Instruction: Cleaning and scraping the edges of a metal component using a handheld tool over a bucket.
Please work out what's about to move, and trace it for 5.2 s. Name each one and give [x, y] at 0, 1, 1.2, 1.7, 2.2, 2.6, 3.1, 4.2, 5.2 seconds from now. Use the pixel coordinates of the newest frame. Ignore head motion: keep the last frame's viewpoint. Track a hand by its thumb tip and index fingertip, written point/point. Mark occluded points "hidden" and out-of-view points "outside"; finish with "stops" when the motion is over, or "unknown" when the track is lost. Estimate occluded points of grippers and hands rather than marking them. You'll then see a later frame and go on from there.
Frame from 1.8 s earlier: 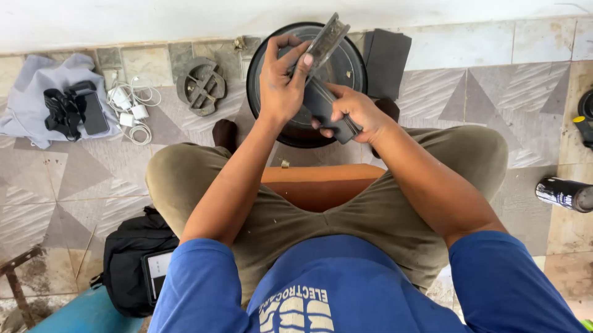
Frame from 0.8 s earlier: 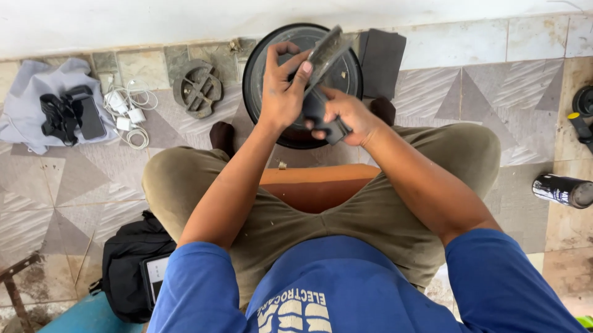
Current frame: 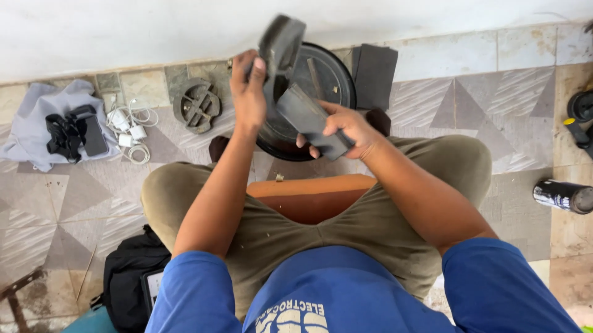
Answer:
gray cast metal component: [278, 57] [267, 54] [291, 57] [310, 60] [316, 71] [310, 68] [316, 74] [312, 75] [297, 50]
folded dark gray sandpaper: [313, 122] [315, 118] [310, 118] [313, 119] [320, 125] [317, 124] [320, 128] [326, 124] [322, 115]
left hand: [259, 61]/[265, 57] [239, 54]/[261, 53] [261, 62]/[273, 47] [287, 71]/[303, 59] [298, 87]/[309, 68] [292, 77]/[303, 64] [295, 81]/[307, 77] [316, 94]/[304, 62] [298, 71]/[285, 38]
right hand: [323, 133]/[292, 106] [315, 126]/[295, 92] [307, 125]/[290, 95] [302, 123]/[285, 107] [314, 125]/[305, 123] [315, 130]/[297, 119] [320, 137]/[297, 121] [318, 119]/[302, 106] [324, 122]/[297, 103]

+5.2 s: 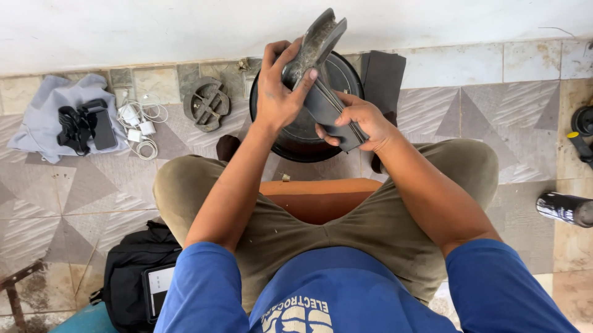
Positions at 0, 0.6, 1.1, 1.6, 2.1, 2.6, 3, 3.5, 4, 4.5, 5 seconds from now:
gray cast metal component: [313, 50] [319, 60] [325, 65] [331, 69] [325, 62] [332, 69] [312, 56] [305, 58] [313, 66] [307, 55] [306, 54]
folded dark gray sandpaper: [334, 115] [337, 119] [336, 113] [342, 117] [341, 116] [344, 118] [335, 114] [356, 94] [321, 107] [319, 109] [318, 104]
left hand: [313, 71]/[302, 39] [323, 85]/[312, 48] [328, 85]/[320, 51] [334, 87]/[327, 56] [327, 83]/[318, 50] [337, 91]/[328, 56] [315, 73]/[301, 44] [279, 58]/[284, 38] [294, 66]/[293, 50] [298, 70]/[290, 45] [297, 68]/[288, 41]
right hand: [336, 122]/[310, 103] [331, 107]/[312, 87] [328, 101]/[313, 97] [334, 113]/[328, 98] [338, 118]/[316, 94] [335, 113]/[326, 102] [331, 117]/[312, 99] [356, 108]/[342, 68] [338, 122]/[308, 90] [332, 124]/[309, 90] [336, 114]/[311, 89]

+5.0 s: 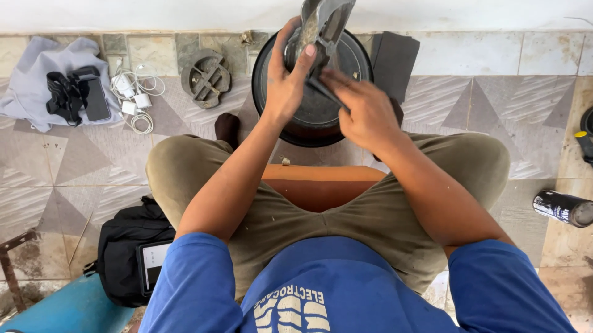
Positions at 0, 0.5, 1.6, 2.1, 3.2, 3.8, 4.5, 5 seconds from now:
gray cast metal component: [319, 35] [328, 37] [326, 52] [313, 54] [314, 59] [306, 54] [309, 57] [319, 56]
folded dark gray sandpaper: [326, 91] [345, 82] [337, 113] [340, 119] [348, 114] [356, 119] [348, 123] [348, 115]
left hand: [308, 50]/[299, 20] [325, 60]/[318, 20] [325, 62]/[303, 24] [308, 60]/[290, 23] [303, 45]/[322, 41] [288, 43]/[316, 38] [296, 45]/[312, 35] [306, 42]/[324, 35]
right hand: [345, 103]/[320, 75] [344, 94]/[332, 72] [336, 85]/[335, 74] [333, 90]/[332, 86] [334, 82]/[340, 86] [341, 87]/[347, 87] [331, 98]/[336, 98] [336, 80]/[342, 82]

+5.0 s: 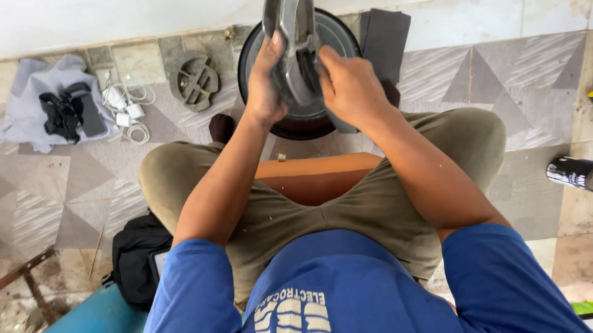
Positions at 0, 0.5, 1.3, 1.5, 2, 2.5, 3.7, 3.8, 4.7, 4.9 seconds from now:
gray cast metal component: [295, 46] [291, 50] [305, 54] [306, 62] [291, 49] [295, 51] [305, 61] [308, 62] [289, 66] [291, 66]
folded dark gray sandpaper: [334, 105] [336, 116] [333, 104] [339, 124] [339, 120] [360, 116] [350, 80] [347, 69] [374, 71] [370, 68]
left hand: [277, 34]/[298, 23] [275, 32]/[291, 24] [296, 43]/[287, 38] [292, 50]/[286, 51] [273, 39]/[293, 30] [271, 43]/[307, 38] [290, 53]/[303, 42] [295, 58]/[286, 57] [295, 52]/[284, 49] [303, 51]/[276, 41]
right hand: [318, 70]/[324, 71] [314, 92]/[317, 90] [319, 74]/[324, 71] [314, 99]/[317, 98] [318, 94]/[321, 92] [332, 94]/[333, 96] [333, 50]/[337, 52] [336, 27]/[352, 43] [363, 38]/[361, 39] [359, 42]/[356, 31]

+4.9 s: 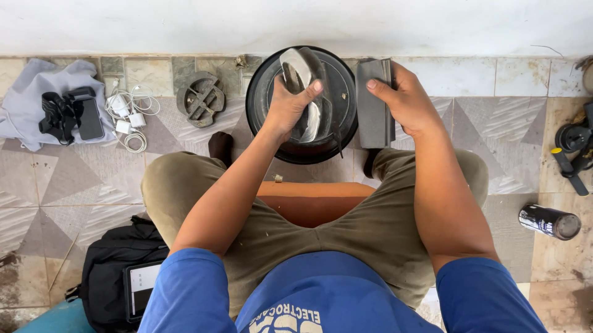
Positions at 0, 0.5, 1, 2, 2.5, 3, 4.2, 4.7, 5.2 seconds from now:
gray cast metal component: [304, 94] [300, 92] [302, 94] [289, 84] [297, 79] [289, 93] [295, 108] [317, 120] [314, 122]
folded dark gray sandpaper: [375, 104] [350, 123] [340, 124] [361, 114] [321, 129] [327, 131] [339, 126] [346, 126] [343, 133]
left hand: [320, 82]/[292, 72] [283, 67]/[284, 64] [295, 67]/[294, 58] [259, 54]/[253, 59] [278, 61]/[282, 67] [276, 73]/[262, 81] [293, 99]/[271, 82] [296, 103]/[304, 78] [313, 102]/[312, 84]
right hand: [368, 81]/[365, 71] [341, 105]/[341, 93] [331, 105]/[344, 95] [349, 95]/[360, 85] [311, 112]/[321, 106] [310, 110]/[319, 109] [318, 121]/[344, 76] [337, 112]/[343, 78] [332, 110]/[334, 79]

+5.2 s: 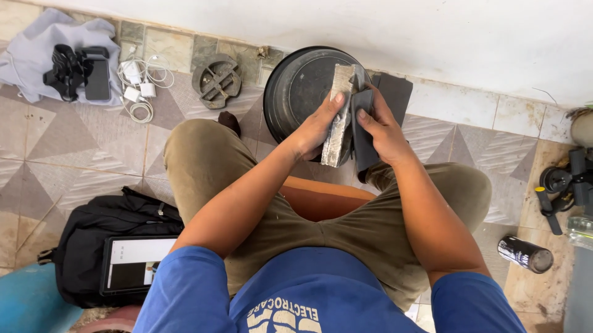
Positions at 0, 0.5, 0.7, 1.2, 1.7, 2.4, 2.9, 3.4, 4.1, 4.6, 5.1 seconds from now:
gray cast metal component: [342, 115] [339, 121] [342, 130] [337, 126] [332, 125] [338, 122] [344, 119] [341, 119] [345, 126] [328, 126] [330, 127]
folded dark gray sandpaper: [364, 131] [382, 129] [380, 119] [365, 129] [355, 131] [380, 113] [384, 110] [369, 114] [382, 109] [352, 120] [350, 128]
left hand: [350, 92]/[343, 80] [363, 139]/[346, 80] [349, 145]/[341, 98] [351, 145]/[342, 95] [344, 149]/[340, 97] [350, 146]/[347, 88] [350, 142]/[351, 83] [349, 140]/[351, 75] [350, 145]/[351, 81] [335, 156]/[338, 113] [329, 150]/[341, 102]
right hand: [359, 107]/[364, 79] [362, 116]/[379, 99] [361, 103]/[385, 103] [349, 124]/[368, 120] [342, 132]/[362, 129] [360, 98]/[387, 96] [363, 92]/[388, 93] [349, 100]/[378, 104] [367, 79]/[387, 101] [336, 115]/[365, 119] [341, 136]/[368, 133]

